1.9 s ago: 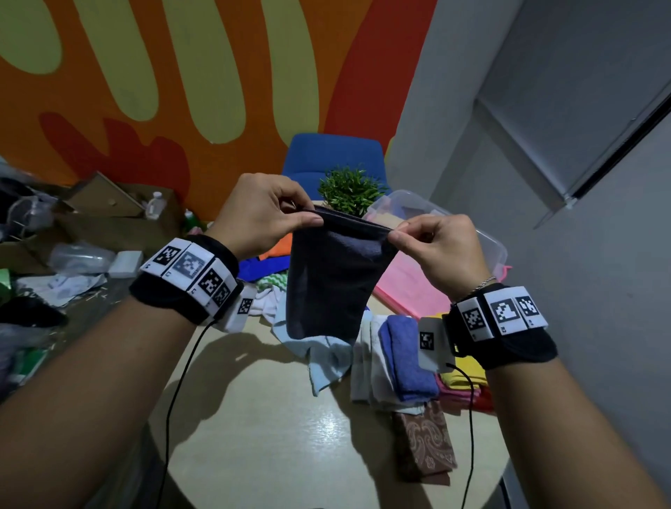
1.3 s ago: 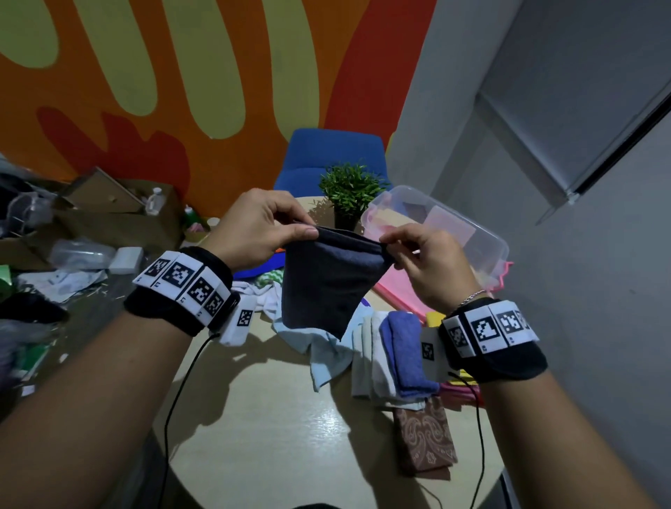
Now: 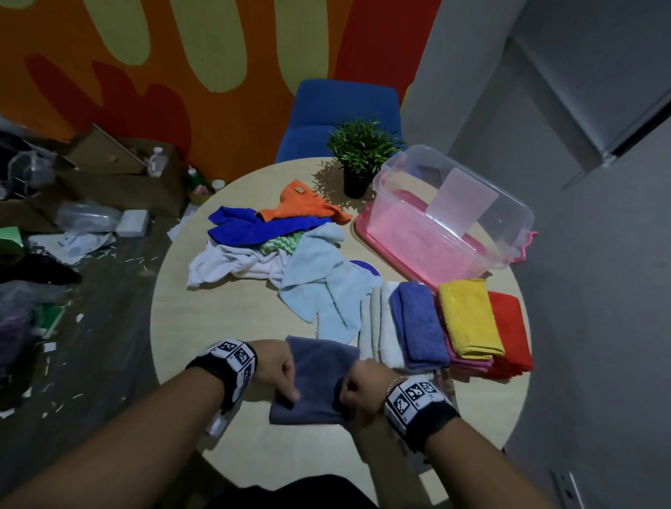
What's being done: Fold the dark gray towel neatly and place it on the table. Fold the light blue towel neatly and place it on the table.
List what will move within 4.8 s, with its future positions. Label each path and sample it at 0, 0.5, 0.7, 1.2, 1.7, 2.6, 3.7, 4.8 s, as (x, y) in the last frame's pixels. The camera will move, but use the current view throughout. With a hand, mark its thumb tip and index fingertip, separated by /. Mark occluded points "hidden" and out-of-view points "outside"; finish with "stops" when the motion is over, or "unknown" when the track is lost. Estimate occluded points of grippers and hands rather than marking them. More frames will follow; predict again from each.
dark gray towel: (316, 382) (307, 383) (314, 338) (312, 376) (307, 373) (429, 303) (506, 320) (517, 323)
left hand: (299, 396)/(285, 391) (296, 348)/(297, 348) (296, 315)/(301, 313) (280, 380)/(289, 372) (290, 361)/(285, 352) (413, 300)/(408, 285) (428, 344)/(430, 301) (290, 242)/(290, 241)
right hand: (348, 396)/(350, 402) (341, 355)/(342, 346) (343, 337)/(342, 333) (343, 387)/(338, 378) (338, 362)/(340, 350) (432, 304)/(456, 264) (496, 322)/(510, 303) (364, 309)/(359, 308)

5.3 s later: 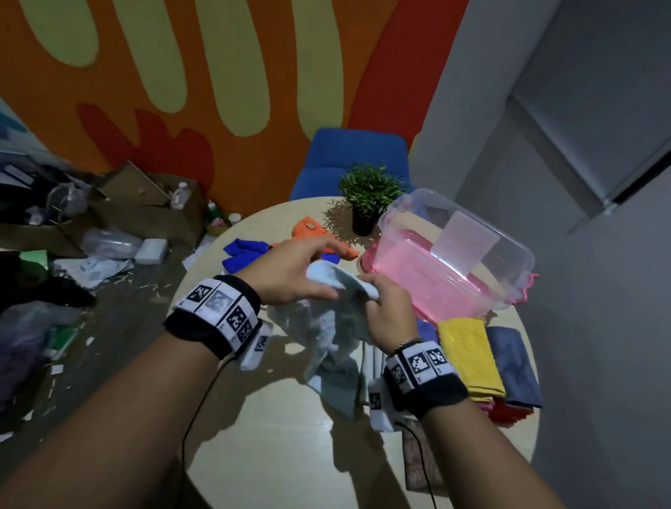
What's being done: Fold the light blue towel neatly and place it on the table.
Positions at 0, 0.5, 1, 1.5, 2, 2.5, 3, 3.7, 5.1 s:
light blue towel: (330, 325) (350, 302) (345, 321) (351, 285) (355, 266) (356, 242) (341, 276) (318, 319) (291, 395)
left hand: (338, 286)/(342, 267) (332, 336)/(348, 318) (360, 279)/(374, 279) (303, 255)/(307, 234) (276, 200)/(260, 199) (268, 187)/(269, 170) (259, 214)/(263, 209) (234, 243)/(240, 241) (232, 353)/(236, 349)
right hand: (368, 300)/(353, 283) (373, 246)/(364, 232) (356, 275)/(353, 270) (428, 251)/(417, 274) (451, 227)/(464, 224) (452, 223)/(459, 204) (427, 240)/(423, 242) (413, 271)/(402, 273) (367, 362)/(362, 351)

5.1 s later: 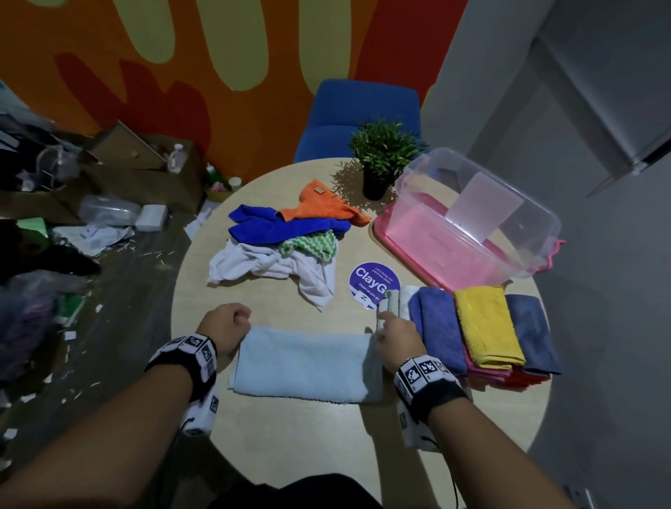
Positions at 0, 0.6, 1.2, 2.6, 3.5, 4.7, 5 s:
light blue towel: (307, 364) (327, 364) (368, 254) (350, 370) (328, 408) (433, 448) (438, 453)
brown paisley cloth: (471, 435) (471, 435) (471, 435) (437, 418) (386, 391) (450, 415) (452, 421)
left hand: (246, 323)/(249, 319) (322, 345)/(334, 325) (330, 255)/(347, 228) (334, 375)/(331, 363) (325, 391)/(339, 374) (397, 388)/(398, 375) (414, 403)/(423, 397)
right hand: (383, 331)/(378, 320) (327, 361)/(343, 300) (389, 248)/(380, 233) (434, 399)/(451, 395) (377, 381)/(374, 372) (455, 408)/(478, 385) (464, 405)/(466, 394)

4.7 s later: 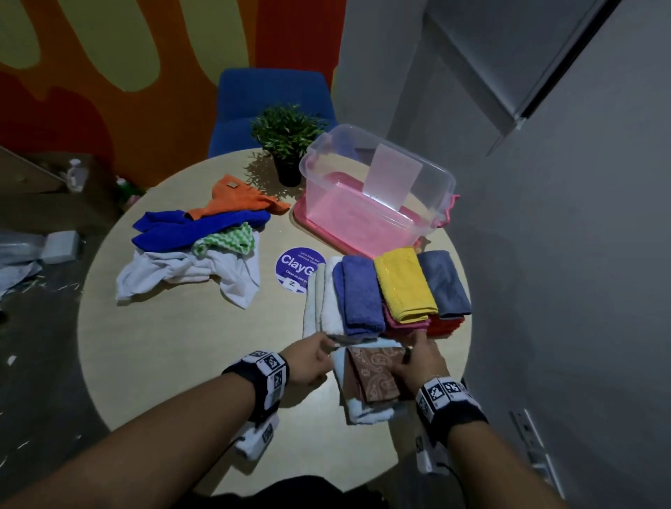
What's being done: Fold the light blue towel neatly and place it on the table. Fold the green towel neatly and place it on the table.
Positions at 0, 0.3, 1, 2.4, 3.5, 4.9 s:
brown paisley cloth: (374, 374) (371, 375) (289, 370) stops
green and white zigzag towel: (226, 240) (226, 240) (242, 238) (236, 237) (246, 250) (266, 345)
left hand: (331, 362)/(332, 350) (347, 372)/(357, 364) (235, 254)/(236, 243) (262, 215)/(269, 219) (193, 241)/(196, 242) (251, 324)/(249, 314)
right hand: (389, 367)/(407, 342) (396, 363)/(397, 352) (324, 340)/(333, 347) (279, 268)/(290, 223) (297, 268)/(299, 270) (262, 337)/(263, 289)

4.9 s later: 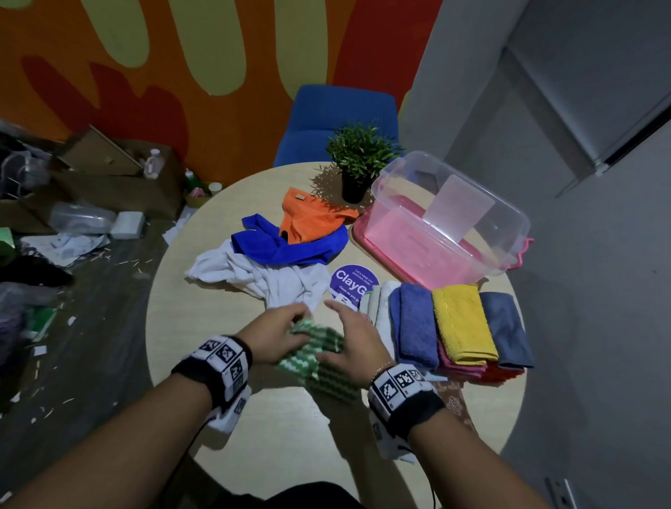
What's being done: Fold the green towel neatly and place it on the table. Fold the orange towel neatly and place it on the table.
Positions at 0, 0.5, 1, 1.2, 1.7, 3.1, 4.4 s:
green and white zigzag towel: (317, 359) (323, 291) (322, 282) (325, 301) (317, 366) (423, 388) (432, 416)
left hand: (309, 336)/(309, 327) (299, 261)/(298, 253) (295, 249)/(296, 247) (298, 293)/(308, 276) (295, 361)/(290, 358) (381, 365)/(372, 355) (303, 256)/(294, 242)
right hand: (318, 352)/(324, 303) (355, 270)/(364, 290) (363, 259)/(359, 259) (361, 305)/(356, 304) (353, 351)/(348, 346) (414, 364)/(421, 349) (370, 328)/(381, 338)

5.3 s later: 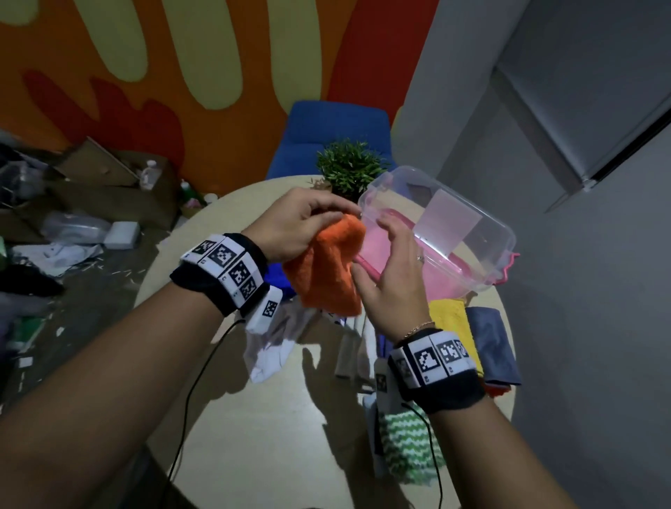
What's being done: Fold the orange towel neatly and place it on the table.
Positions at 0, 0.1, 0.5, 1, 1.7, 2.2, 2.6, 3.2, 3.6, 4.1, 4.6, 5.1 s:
orange towel: (327, 264) (324, 307) (323, 307) (272, 352) (278, 405) (279, 410) (264, 432) (298, 357) (288, 333) (295, 319) (301, 295) (295, 399)
left hand: (339, 215)/(357, 213) (350, 241)/(366, 232) (294, 253)/(297, 257) (257, 284)/(254, 282) (227, 408)/(241, 410) (254, 373)/(253, 374) (294, 396)/(322, 352) (294, 332)/(287, 322) (296, 305)/(291, 296) (291, 294)/(284, 282) (291, 261)/(292, 256) (277, 419)/(277, 407)
right hand: (353, 265)/(375, 221) (335, 265)/(360, 208) (326, 297)/(345, 292) (345, 301)/(344, 299) (338, 403)/(336, 402) (320, 400)/(338, 402) (307, 400)/(311, 389) (324, 341)/(332, 340) (339, 326)/(331, 328) (344, 298)/(348, 305) (342, 273)/(342, 266) (321, 426)/(317, 421)

